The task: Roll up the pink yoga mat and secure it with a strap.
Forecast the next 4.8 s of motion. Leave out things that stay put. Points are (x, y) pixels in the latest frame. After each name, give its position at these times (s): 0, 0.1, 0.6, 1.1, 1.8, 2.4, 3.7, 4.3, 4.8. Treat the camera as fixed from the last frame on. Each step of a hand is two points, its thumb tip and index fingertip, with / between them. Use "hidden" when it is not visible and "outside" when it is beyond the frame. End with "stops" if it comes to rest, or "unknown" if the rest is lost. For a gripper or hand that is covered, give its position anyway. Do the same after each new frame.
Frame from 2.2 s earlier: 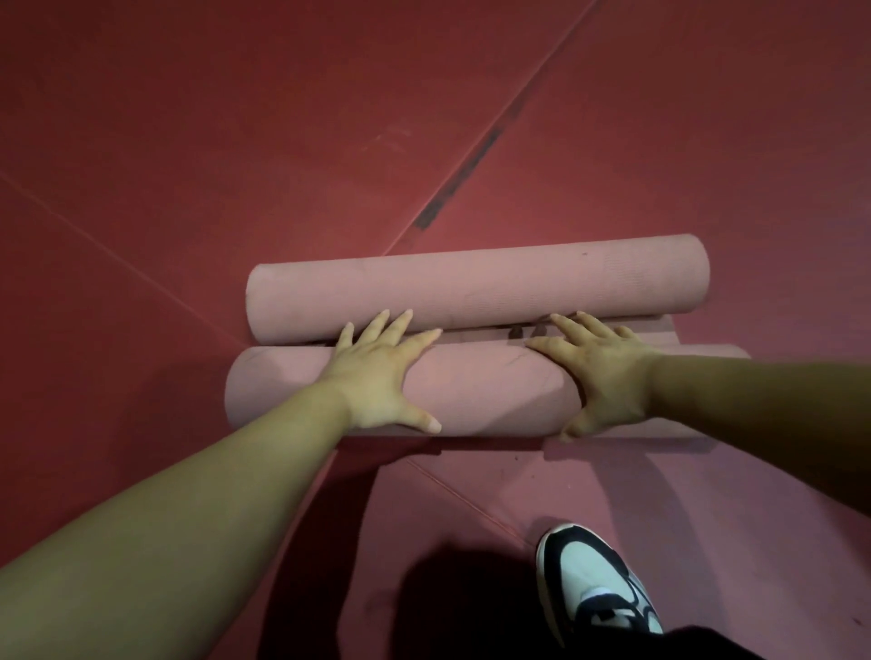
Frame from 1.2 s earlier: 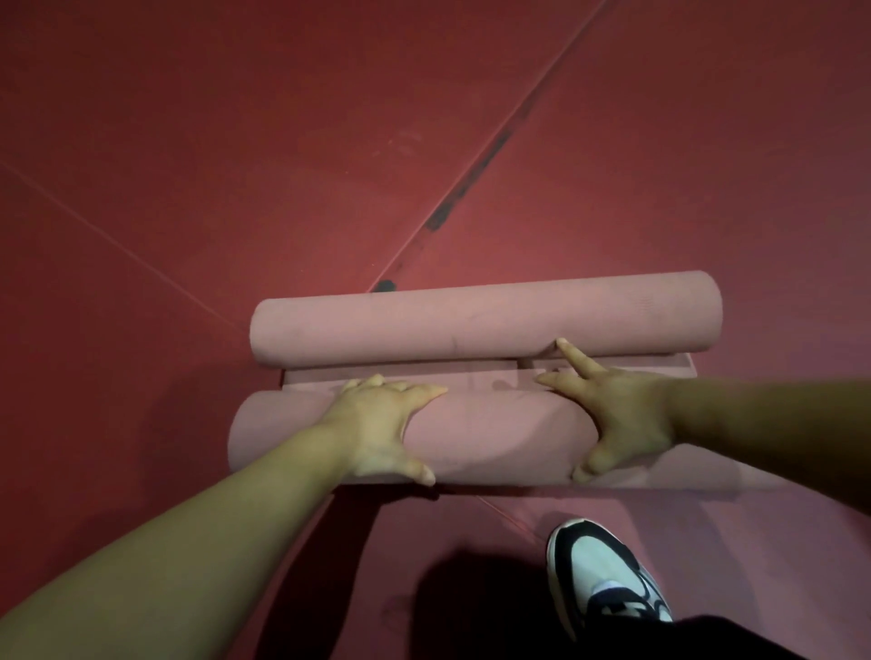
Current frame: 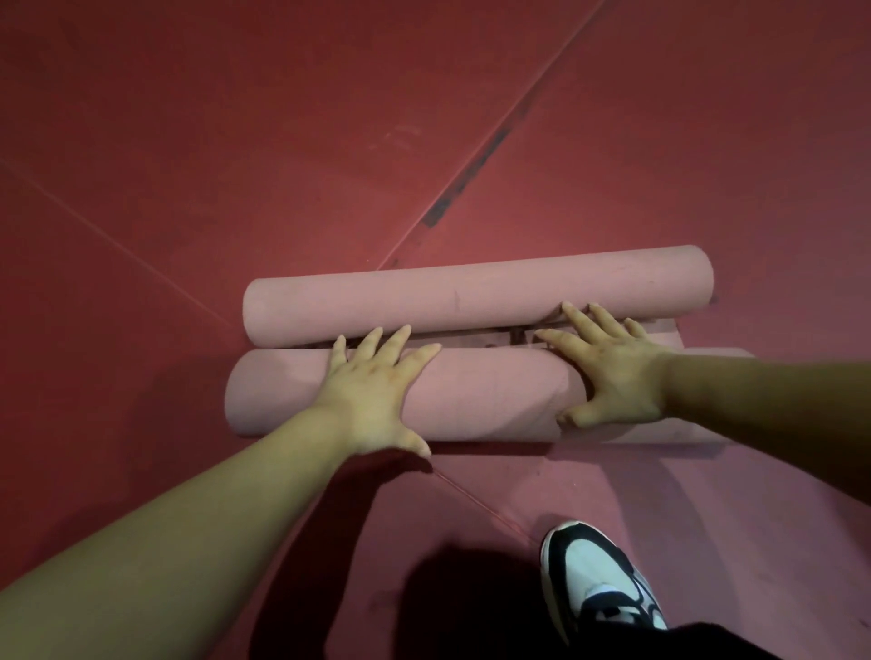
pink yoga mat: (486, 369) (485, 366) (485, 379) (475, 421) (470, 393) (475, 376) (476, 352) (475, 365) (463, 420)
left hand: (432, 453)/(433, 340) (427, 445)/(433, 334) (426, 456)/(432, 359) (420, 492)/(418, 377) (423, 413)/(417, 360) (434, 421)/(416, 323) (427, 416)/(416, 309) (421, 426)/(415, 327) (408, 480)/(408, 367)
right hand: (561, 425)/(539, 328) (563, 432)/(538, 326) (575, 447)/(535, 358) (568, 474)/(519, 368) (540, 452)/(513, 336) (551, 438)/(517, 321) (551, 410)/(519, 296) (561, 418)/(521, 316) (552, 485)/(506, 362)

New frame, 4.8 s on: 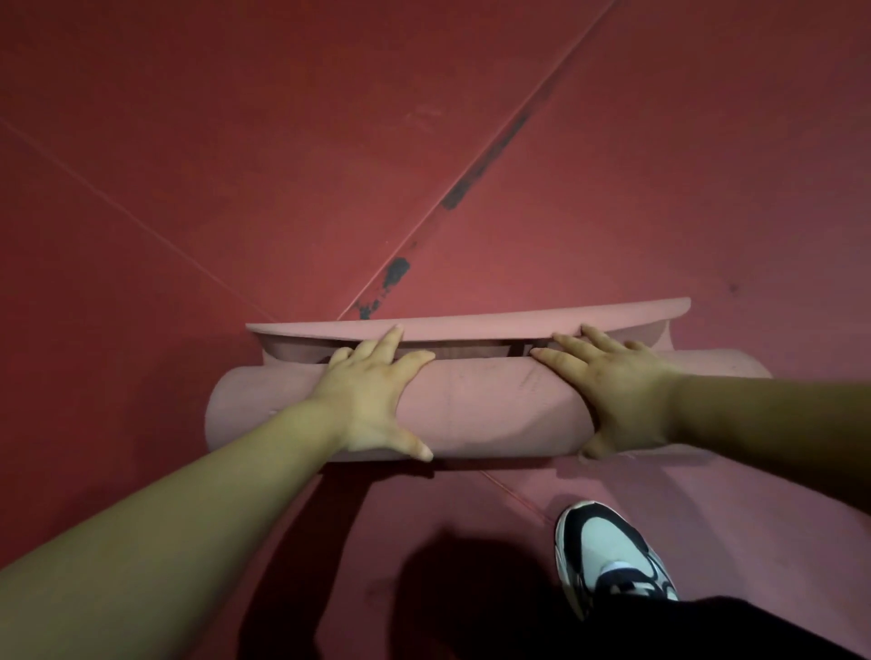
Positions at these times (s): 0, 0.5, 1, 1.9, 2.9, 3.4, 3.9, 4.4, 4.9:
pink yoga mat: (486, 397) (485, 389) (485, 374) (488, 355) (480, 373) (458, 404) (466, 426) (428, 452) (224, 582)
left hand: (431, 453)/(430, 345) (438, 442)/(420, 339) (437, 423)/(412, 325) (430, 408)/(418, 296) (423, 421)/(402, 311) (383, 424)/(338, 341) (310, 439)/(208, 382) (209, 408)/(205, 412) outside
right hand: (574, 461)/(529, 341) (562, 447)/(533, 329) (550, 418)/(530, 315) (544, 392)/(539, 284) (519, 413)/(498, 302) (466, 443)/(446, 334) (373, 370)/(397, 325) (298, 452)/(326, 356) outside

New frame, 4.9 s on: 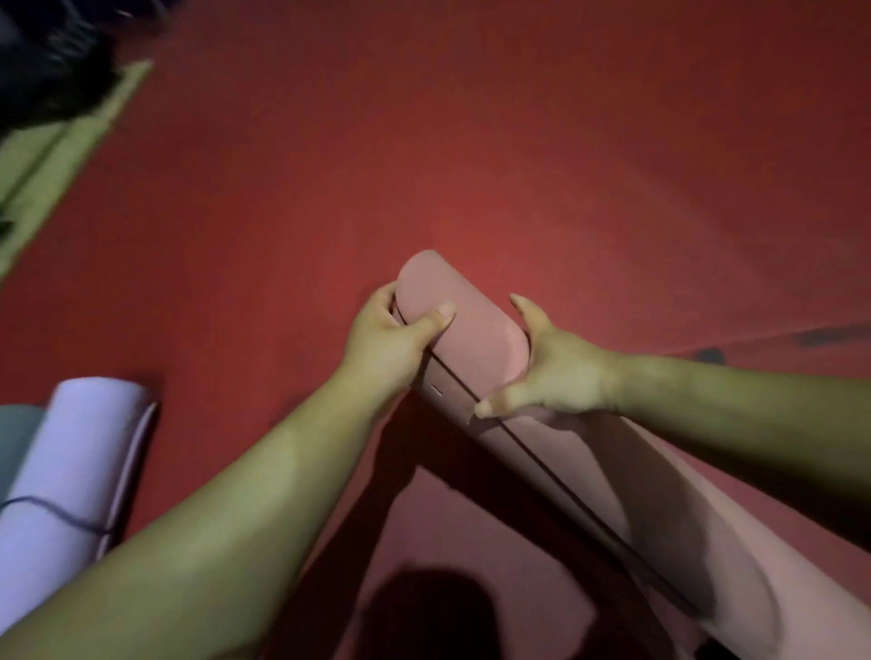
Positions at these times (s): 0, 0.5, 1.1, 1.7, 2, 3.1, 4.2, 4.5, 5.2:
pink yoga mat: (599, 469) outside hidden hidden hidden hidden outside outside outside

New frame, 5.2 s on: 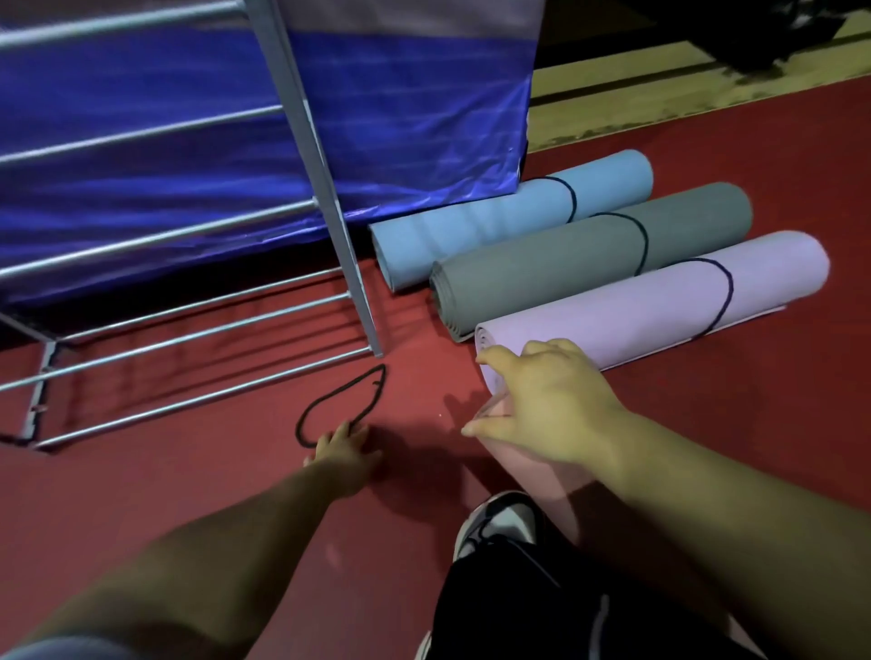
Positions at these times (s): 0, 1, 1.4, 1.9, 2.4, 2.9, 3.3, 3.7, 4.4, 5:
pink yoga mat: (565, 490) (678, 527) outside hidden hidden hidden hidden hidden hidden hidden
black elastic loop strap: (343, 404) (390, 409) (688, 331) hidden hidden hidden hidden hidden hidden hidden
left hand: (382, 450)/(367, 423) (424, 452)/(415, 439) (644, 324)/(676, 289) unknown
right hand: (462, 428)/(480, 353) (515, 404)/(539, 326) outside unknown

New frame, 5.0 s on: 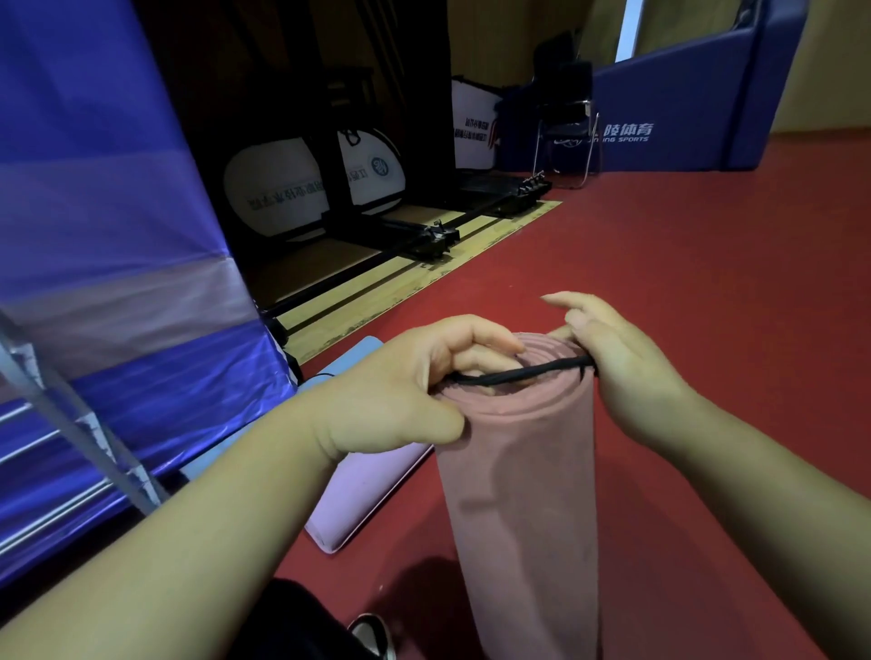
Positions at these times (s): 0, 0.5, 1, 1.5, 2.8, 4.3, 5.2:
pink yoga mat: (524, 501) (511, 493) (504, 490) (506, 486) (519, 494) (538, 482) (529, 475)
black elastic loop strap: (517, 372) (495, 357) (488, 352) (491, 354) (501, 362) (533, 363) (527, 455)
left hand: (451, 422)/(510, 355) (438, 402)/(486, 332) (437, 393)/(471, 329) (444, 386)/(469, 326) (458, 399)/(468, 345) (511, 409)/(474, 385) (502, 486)/(477, 384)
right hand: (567, 321)/(534, 303) (549, 316)/(543, 319) (524, 367)/(531, 306) (508, 397)/(520, 329) (518, 403)/(516, 350) (540, 366)/(565, 315) (563, 495)/(564, 370)

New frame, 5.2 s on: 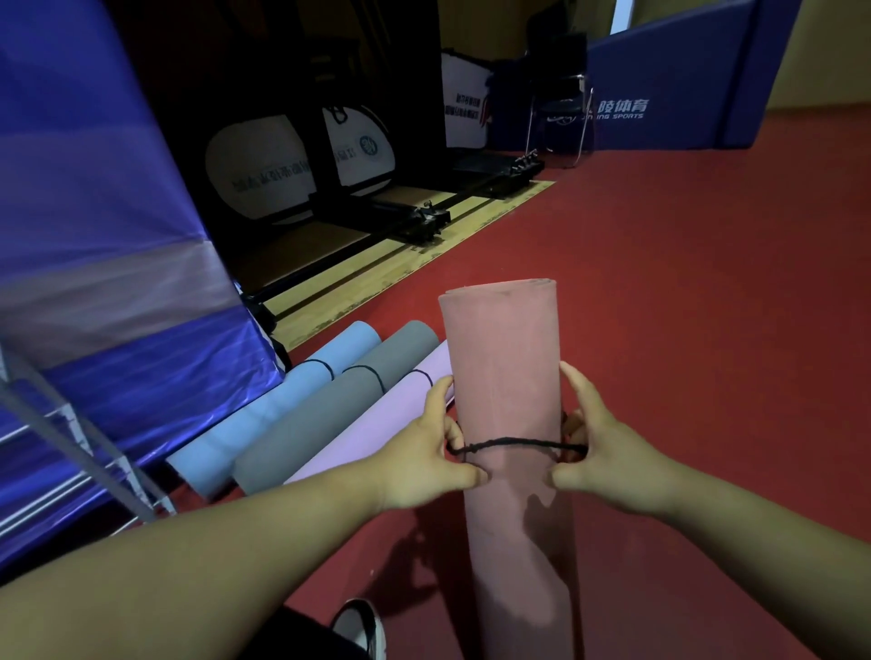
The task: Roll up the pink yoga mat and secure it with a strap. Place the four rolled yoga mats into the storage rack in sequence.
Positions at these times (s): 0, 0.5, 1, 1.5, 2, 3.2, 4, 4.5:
pink yoga mat: (516, 463) (498, 413) (485, 417) (471, 419) (467, 422) (475, 403) hidden hidden
black elastic loop strap: (514, 442) (503, 404) (481, 458) (467, 480) (463, 481) (472, 454) hidden hidden
left hand: (488, 474)/(463, 370) (461, 431)/(454, 314) (434, 473)/(441, 369) (453, 436)/(438, 355) (454, 382)/(413, 260) (465, 321)/(450, 256) unknown
right hand: (550, 483)/(552, 355) (540, 425)/(561, 318) (510, 477)/(533, 375) (498, 452)/(511, 346) (492, 382)/(527, 253) (492, 349)/(504, 253) unknown

